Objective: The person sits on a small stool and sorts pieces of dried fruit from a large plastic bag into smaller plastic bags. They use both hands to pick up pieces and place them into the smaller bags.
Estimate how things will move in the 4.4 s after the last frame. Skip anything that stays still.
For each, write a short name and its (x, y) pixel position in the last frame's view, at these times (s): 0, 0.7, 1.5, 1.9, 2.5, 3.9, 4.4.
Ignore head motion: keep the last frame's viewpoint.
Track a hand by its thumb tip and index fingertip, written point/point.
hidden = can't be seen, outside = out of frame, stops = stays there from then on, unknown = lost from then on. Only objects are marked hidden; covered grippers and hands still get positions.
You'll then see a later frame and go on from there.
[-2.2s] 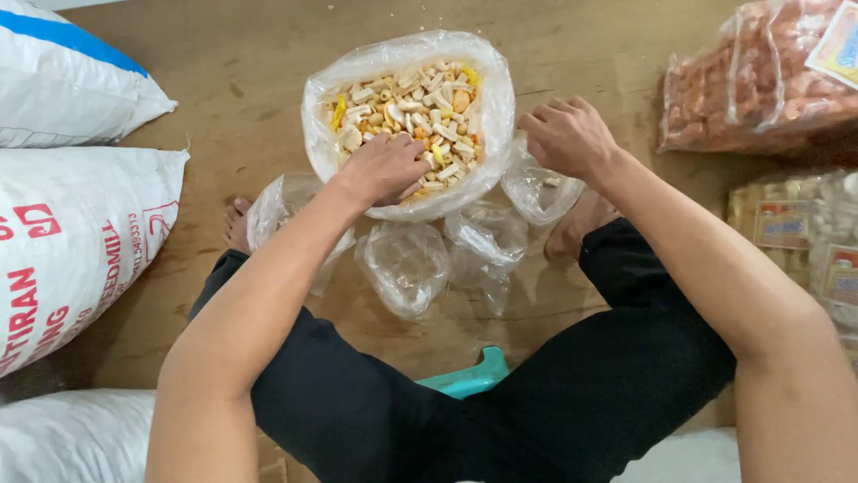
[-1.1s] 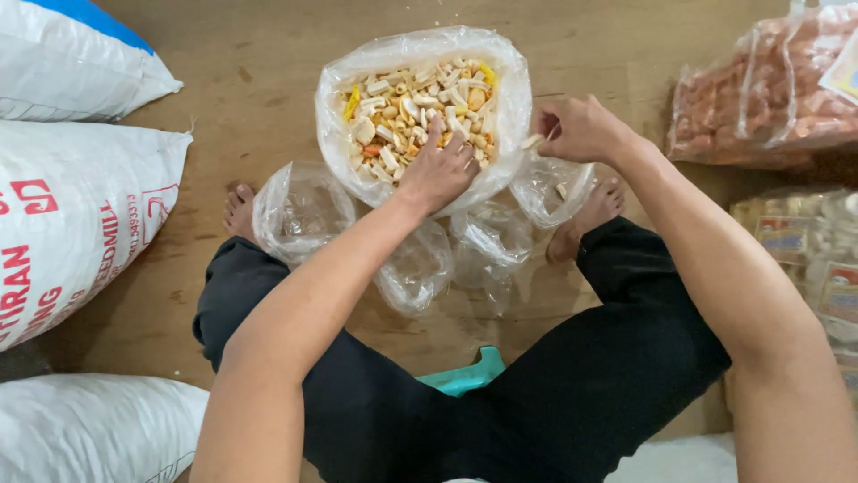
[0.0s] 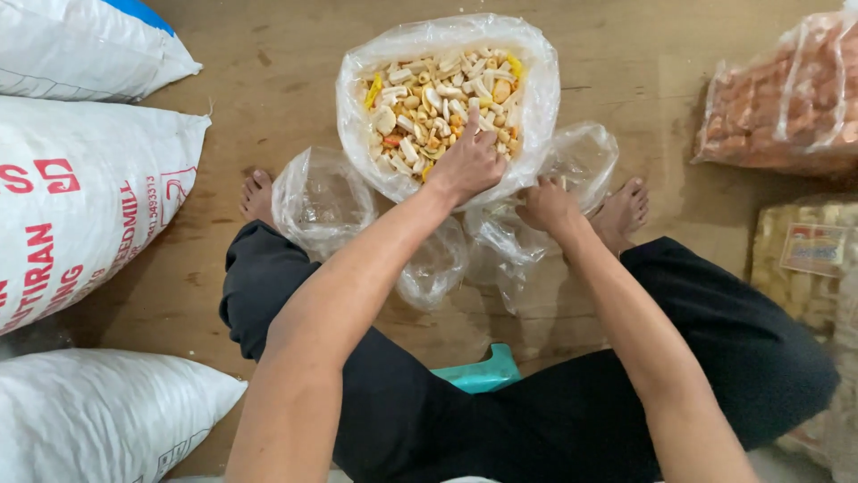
small clear plastic bag: (511, 241) (507, 250) (510, 260) (488, 253) (488, 256) (495, 256) (495, 256)
left hand: (497, 157)/(494, 159) (490, 154)/(501, 152) (493, 150)/(510, 149) (498, 152)/(508, 149) (494, 149)/(506, 147) (477, 145)/(493, 122) (485, 133)/(486, 129)
right hand: (514, 206)/(520, 196) (488, 277)/(485, 267) (524, 256)/(519, 251) (510, 241)/(504, 209) (510, 224)/(507, 215) (546, 128)/(541, 119) (523, 131)/(519, 123)

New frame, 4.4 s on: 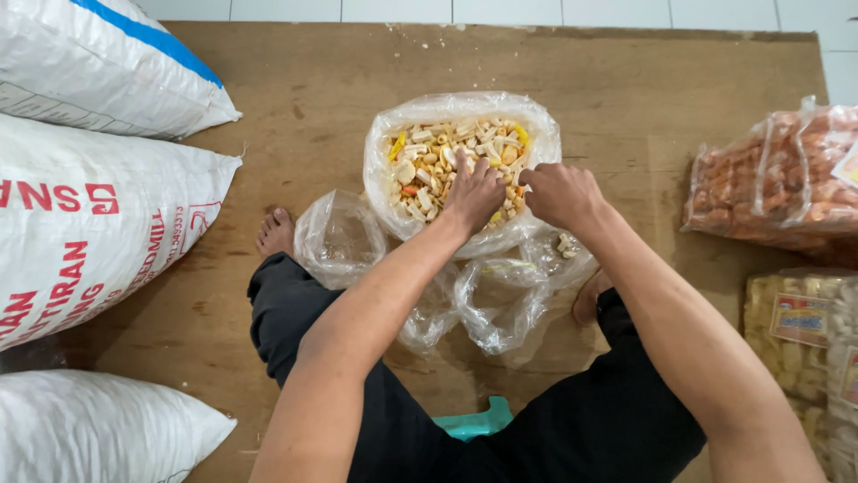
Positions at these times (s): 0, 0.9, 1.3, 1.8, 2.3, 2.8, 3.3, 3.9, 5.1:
pale dried fruit stick: hidden (503, 191) (549, 213) hidden hidden hidden hidden hidden hidden
pale dried fruit stick: hidden hidden hidden hidden hidden (501, 183) (576, 222) hidden hidden
left hand: (494, 192)/(495, 189) (504, 196)/(501, 175) (442, 177)/(452, 168) (430, 213)/(430, 193) (485, 200)/(465, 174) (507, 182)/(487, 165) (440, 215)/(447, 199) (448, 217)/(459, 199) (458, 212)/(460, 211)
right hand: (529, 193)/(525, 186) (509, 199)/(508, 191) (548, 216)/(557, 211) (562, 218)/(571, 207) (515, 207)/(510, 190) (507, 190)/(514, 178) (575, 220)/(575, 205) (532, 214)/(530, 201) (561, 222)/(559, 210)

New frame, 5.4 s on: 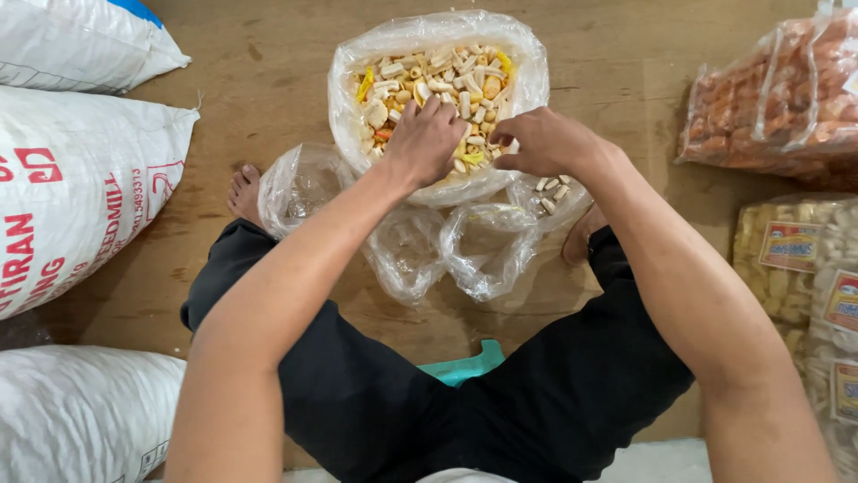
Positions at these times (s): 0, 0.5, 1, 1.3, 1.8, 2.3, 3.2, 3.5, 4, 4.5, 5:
left hand: (446, 148)/(452, 134) (502, 202)/(491, 169) (482, 279)/(486, 274) (476, 288)/(478, 280) (467, 278)/(481, 269) (472, 245)/(470, 242) (404, 162)/(402, 156) (406, 153)/(404, 148) (429, 143)/(418, 133) (388, 218)/(367, 202) (380, 187)/(373, 185)
right hand: (497, 162)/(496, 146) (491, 191)/(494, 197) (496, 271)/(497, 243) (508, 263)/(522, 256) (506, 254)/(523, 244) (501, 248)/(503, 232) (497, 133)/(499, 130) (499, 134)/(497, 128) (428, 128)/(434, 108) (495, 129)/(491, 108) (507, 123)/(501, 129)

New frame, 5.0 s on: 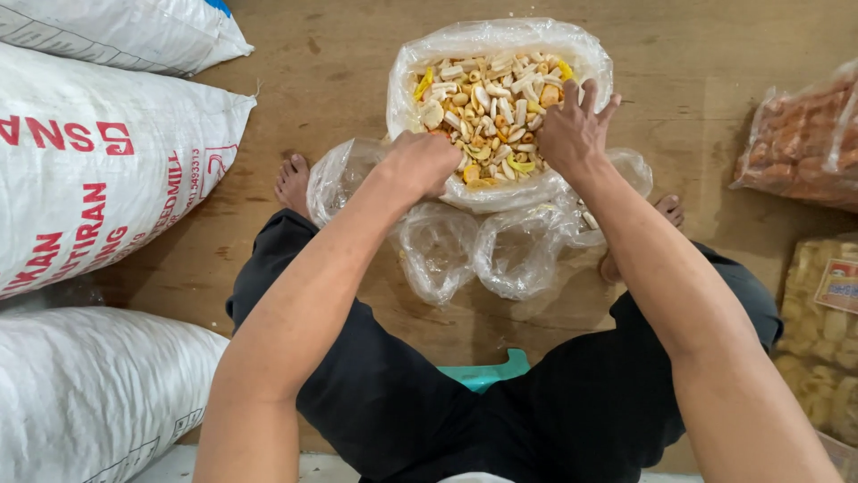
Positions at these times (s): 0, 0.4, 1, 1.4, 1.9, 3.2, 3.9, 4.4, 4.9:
left hand: (428, 188)/(423, 186) (435, 156)/(440, 170) (449, 161)/(447, 153) (450, 165)/(446, 155) (450, 166)/(448, 158) (459, 153)/(467, 141) (428, 193)/(433, 180) (467, 171)/(467, 154) (456, 174)/(456, 170)
right hand: (559, 133)/(552, 139) (521, 119)/(537, 121) (516, 149)/(514, 146) (527, 159)/(525, 158) (529, 159)/(531, 158) (469, 142)/(469, 137) (513, 163)/(514, 155) (473, 149)/(488, 153) (461, 148)/(456, 125)

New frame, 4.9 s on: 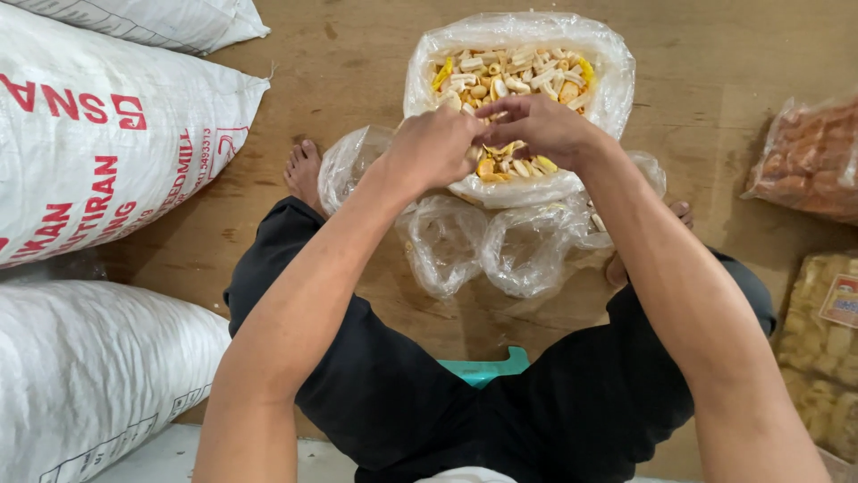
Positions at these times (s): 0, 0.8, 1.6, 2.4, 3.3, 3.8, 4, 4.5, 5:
small tan dried fruit piece: hidden hidden hidden hidden (494, 140) (456, 207) (441, 250) hidden hidden
left hand: (474, 167)/(474, 163) (430, 183)/(435, 174) (470, 159)/(470, 157) (445, 156)/(452, 173) (510, 163)/(463, 150) (459, 216)/(438, 196) (450, 184)/(441, 174) (440, 177)/(440, 170) (446, 131)/(450, 141)
right hand: (482, 141)/(477, 118) (468, 156)/(476, 149) (489, 143)/(487, 147) (550, 129)/(563, 143) (500, 135)/(500, 153) (495, 135)/(494, 133) (474, 149)/(459, 132) (469, 156)/(471, 142) (472, 135)/(472, 152)

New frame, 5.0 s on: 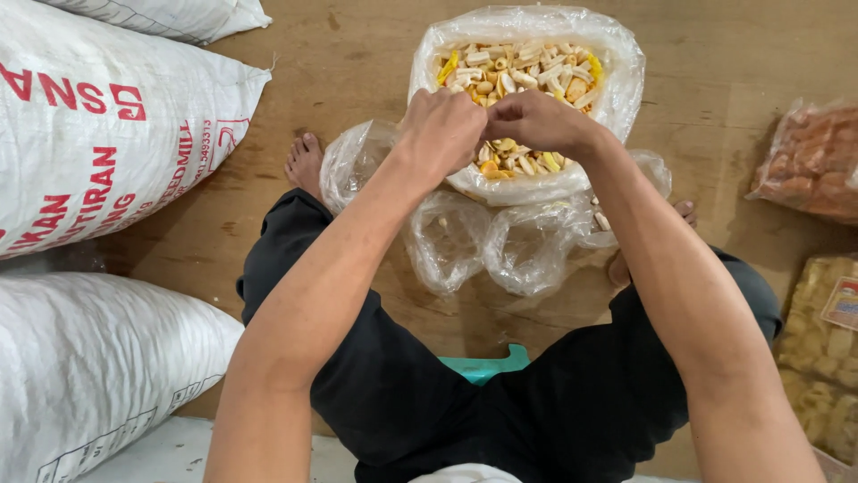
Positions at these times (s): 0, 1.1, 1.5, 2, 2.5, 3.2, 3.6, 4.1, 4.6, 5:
left hand: (452, 127)/(457, 137) (440, 167)/(433, 175) (474, 107)/(478, 99) (453, 183)/(441, 180) (438, 142)/(443, 160) (465, 193)/(451, 171) (453, 181)/(447, 167) (490, 137)/(454, 135) (460, 204)/(442, 183) (457, 181)/(447, 168)
right hand: (479, 131)/(479, 148) (498, 144)/(494, 136) (482, 102)/(475, 129) (515, 128)/(481, 90) (499, 105)/(505, 102) (506, 136)/(493, 122) (502, 139)/(497, 130) (469, 112)/(506, 141) (537, 124)/(527, 111) (522, 124)/(520, 116)

